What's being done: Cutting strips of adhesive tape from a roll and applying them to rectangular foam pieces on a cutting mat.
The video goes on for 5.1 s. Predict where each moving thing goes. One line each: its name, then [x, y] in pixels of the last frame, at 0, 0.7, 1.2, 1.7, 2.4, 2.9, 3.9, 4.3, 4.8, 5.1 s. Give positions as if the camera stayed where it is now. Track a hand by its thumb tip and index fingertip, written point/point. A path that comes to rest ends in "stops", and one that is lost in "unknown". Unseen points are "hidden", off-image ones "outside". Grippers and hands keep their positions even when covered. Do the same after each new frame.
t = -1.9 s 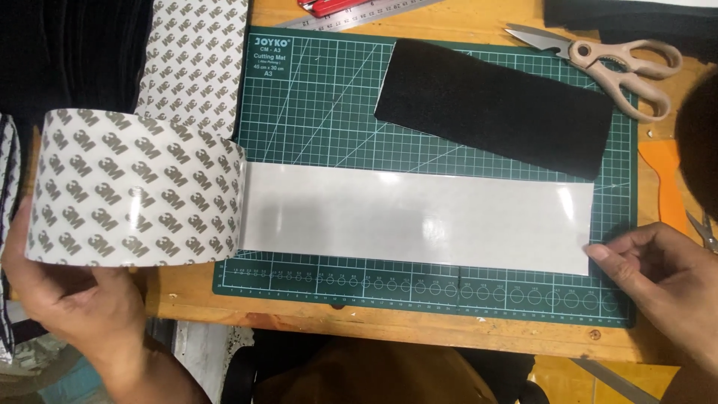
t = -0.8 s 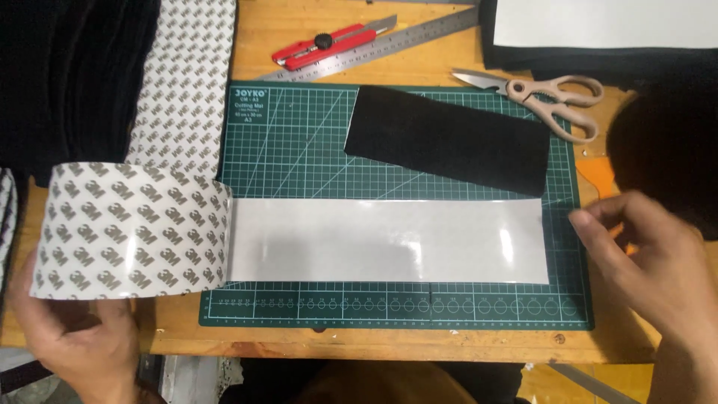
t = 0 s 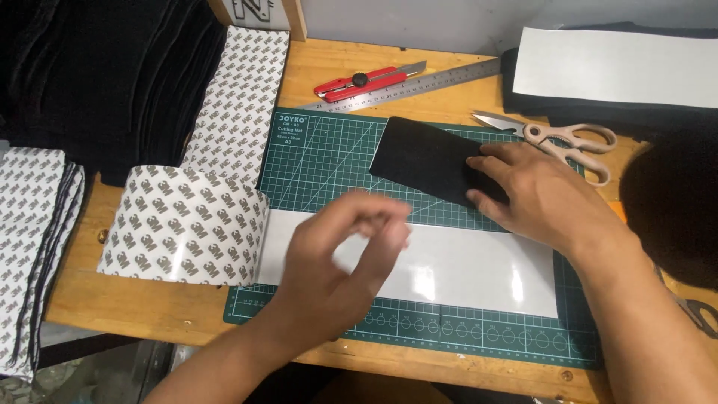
black rectangular foam piece: [454, 168] [472, 168] [494, 149] [489, 137] [494, 144] [490, 145] [493, 148] [464, 148] [435, 133] [427, 129]
left hand: [400, 231]/[410, 217] [394, 141]/[381, 104] [421, 162]/[425, 163] [440, 176]/[435, 161] [445, 178]/[447, 160] [450, 182]/[450, 180] [439, 181]/[439, 153] [443, 187]/[439, 191] [490, 230]/[471, 191] [468, 207]/[468, 185]
right hand: [474, 197]/[471, 157] [490, 167]/[495, 131] [531, 142]/[548, 110] [451, 213]/[469, 167] [476, 205]/[475, 185] [473, 206]/[470, 192] [519, 182]/[520, 179] [500, 204]/[513, 185] [488, 206]/[475, 184] [491, 200]/[469, 178]

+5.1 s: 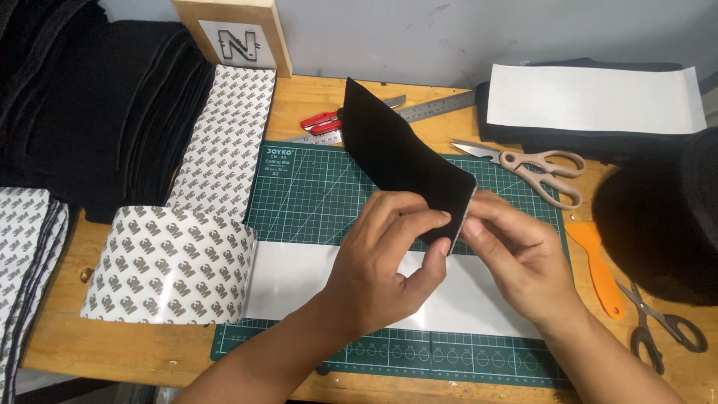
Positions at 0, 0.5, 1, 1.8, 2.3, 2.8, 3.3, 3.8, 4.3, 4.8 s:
black rectangular foam piece: [404, 163] [397, 177] [408, 152] [424, 187] [443, 174] [419, 171] [429, 178] [430, 177] [434, 174] [453, 159]
white 3M backing paper: hidden hidden [408, 152] [439, 141] [433, 112] [414, 126] [416, 125] [415, 124] [414, 119] hidden
left hand: [444, 239]/[442, 218] [405, 200]/[398, 188] [338, 164]/[331, 178] [423, 231]/[417, 197] [429, 253]/[431, 173] [433, 235]/[423, 209] [438, 238]/[425, 235] [437, 236]/[424, 234] [437, 236]/[428, 231] [437, 231]/[432, 223]
right hand: [467, 229]/[445, 209] [482, 208]/[474, 203] [551, 176]/[517, 152] [429, 272]/[427, 230] [460, 253]/[452, 216] [459, 249]/[443, 223] [458, 242]/[447, 237] [455, 244]/[445, 237] [454, 242]/[446, 237] [450, 251]/[455, 223]

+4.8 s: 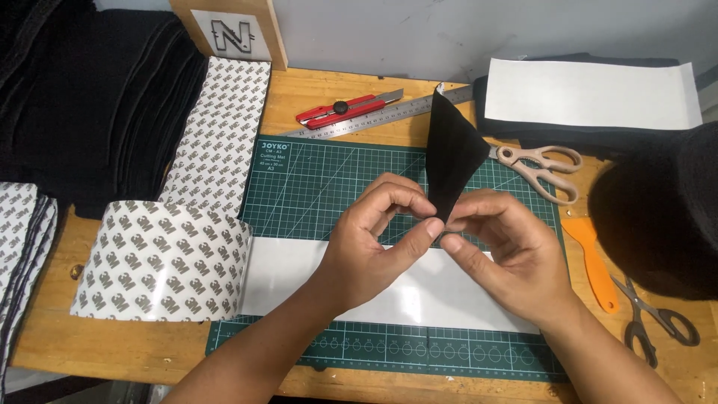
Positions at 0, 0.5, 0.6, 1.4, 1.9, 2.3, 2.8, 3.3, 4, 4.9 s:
right hand: [447, 247]/[453, 218] [455, 237]/[453, 219] [455, 237]/[453, 219] [458, 231]/[456, 218] [457, 235]/[452, 220] [458, 234]/[453, 220] [457, 237]/[451, 221] [455, 236]/[449, 220] [458, 235]/[453, 218] [450, 239]/[445, 222]

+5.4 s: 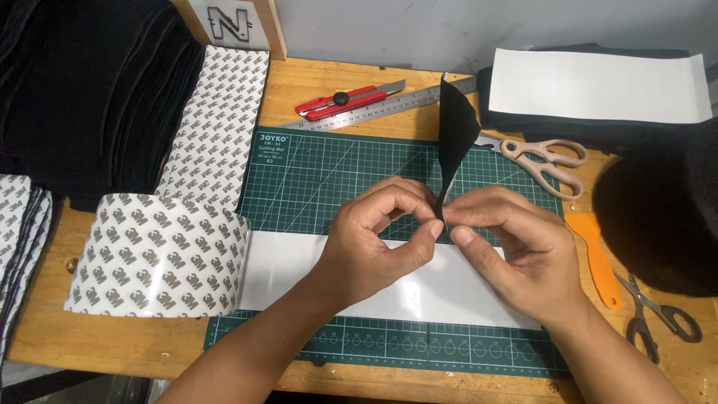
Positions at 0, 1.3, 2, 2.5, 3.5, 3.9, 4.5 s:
white 3M backing paper: hidden hidden hidden hidden [457, 192] [456, 221] [491, 162]
left hand: [438, 230]/[431, 226] [442, 237]/[439, 228] [441, 238]/[436, 231] [442, 239]/[440, 233] [443, 239]/[442, 228] [442, 236]/[443, 226] [419, 218]/[414, 219]
right hand: [455, 233]/[447, 222] [461, 233]/[454, 228] [461, 237]/[455, 229] [461, 236]/[458, 230] [464, 229]/[455, 225] [464, 228]/[462, 224] [516, 161]/[515, 165]

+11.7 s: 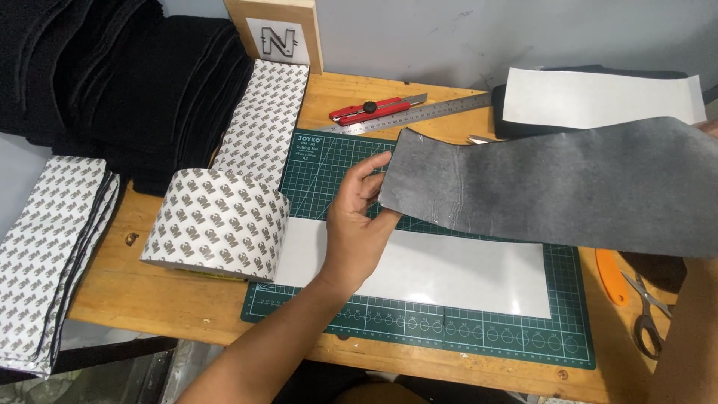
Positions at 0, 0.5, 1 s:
black rectangular foam piece: [555, 189] [563, 206] [547, 187]
left hand: [406, 202]/[389, 156] [407, 201]/[399, 177] [381, 193]/[378, 186]

